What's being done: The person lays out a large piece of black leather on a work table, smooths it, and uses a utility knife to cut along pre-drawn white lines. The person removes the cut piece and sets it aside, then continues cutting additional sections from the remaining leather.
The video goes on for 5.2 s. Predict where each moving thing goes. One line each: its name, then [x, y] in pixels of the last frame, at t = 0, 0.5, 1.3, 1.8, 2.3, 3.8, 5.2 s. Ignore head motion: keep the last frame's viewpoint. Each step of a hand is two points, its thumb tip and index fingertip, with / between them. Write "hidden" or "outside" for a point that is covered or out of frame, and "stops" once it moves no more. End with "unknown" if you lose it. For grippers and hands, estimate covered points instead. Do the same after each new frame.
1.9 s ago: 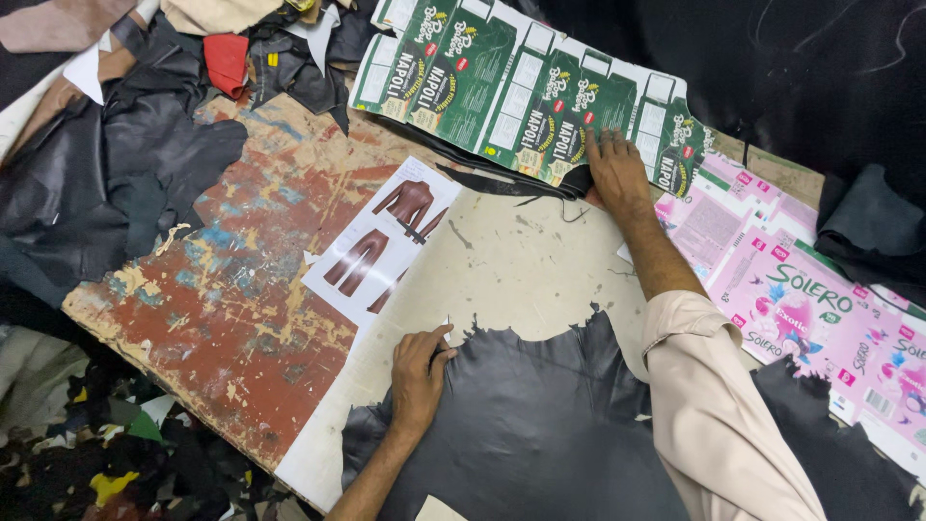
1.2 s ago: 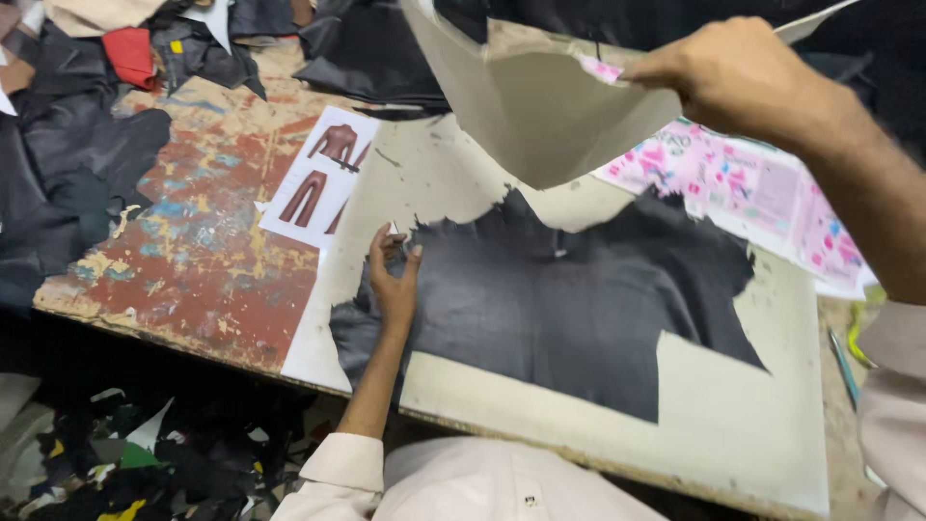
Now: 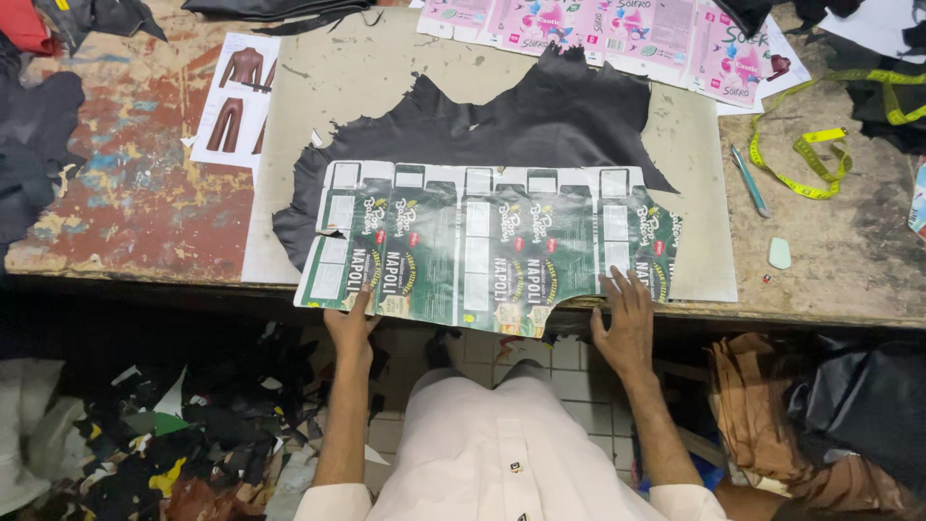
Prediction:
green printed cardboard pattern template: [489, 246] [488, 245] [443, 231] [435, 237] [425, 238] [436, 237] [484, 273]
left hand: [368, 285]/[358, 276] [310, 265]/[297, 257] [395, 275]/[385, 241] [390, 263]/[377, 249] [363, 262]/[346, 246] [484, 179]/[498, 153] [519, 202]/[527, 184]
right hand: [597, 310]/[604, 276] [647, 288]/[680, 280] [415, 296]/[408, 272] [403, 319]/[396, 292] [471, 299]/[477, 261] [493, 312]/[507, 258] [530, 320]/[543, 293]

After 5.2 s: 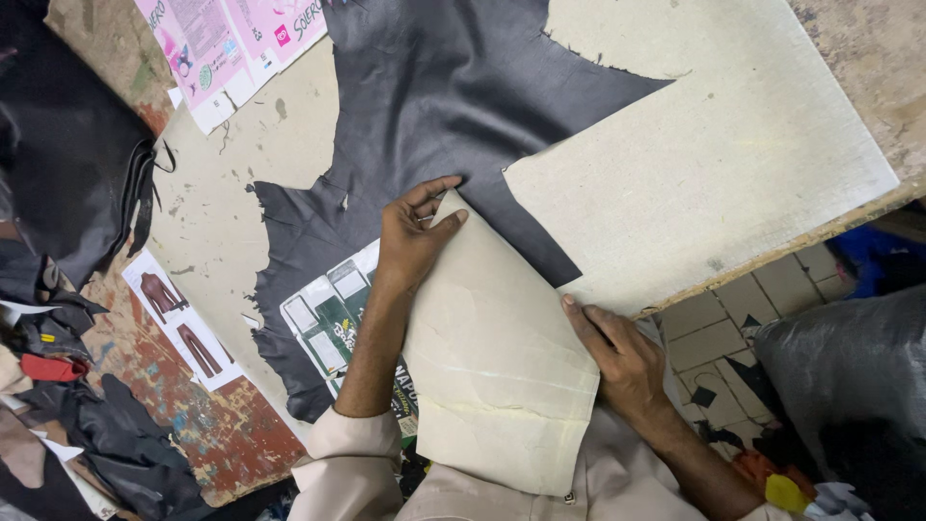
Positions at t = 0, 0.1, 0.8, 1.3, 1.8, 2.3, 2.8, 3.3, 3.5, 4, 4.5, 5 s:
green printed cardboard pattern template: [485, 340] [485, 341] [486, 336] [508, 294] [541, 252] [471, 281] [472, 281] [472, 268] [465, 269] [479, 268] [452, 290] [483, 280]
left hand: [465, 215]/[458, 179] [465, 215]/[457, 179] [461, 203]/[465, 180] [513, 243]/[463, 180] [515, 318]/[492, 275] [411, 394]/[377, 386] [410, 398]/[387, 394] [456, 385]/[440, 379] [442, 387]/[420, 375] [448, 388]/[424, 376] [411, 378]/[351, 399] [408, 316]/[326, 302]
right hand: [578, 333]/[570, 303] [579, 333]/[572, 302] [576, 337]/[573, 294] [590, 307]/[607, 291] [625, 279]/[709, 237] [544, 283]/[492, 237] [563, 243]/[465, 197] [577, 237]/[478, 181] [578, 241]/[477, 188] [586, 242]/[488, 187] [552, 263]/[441, 227] [479, 276]/[442, 220]

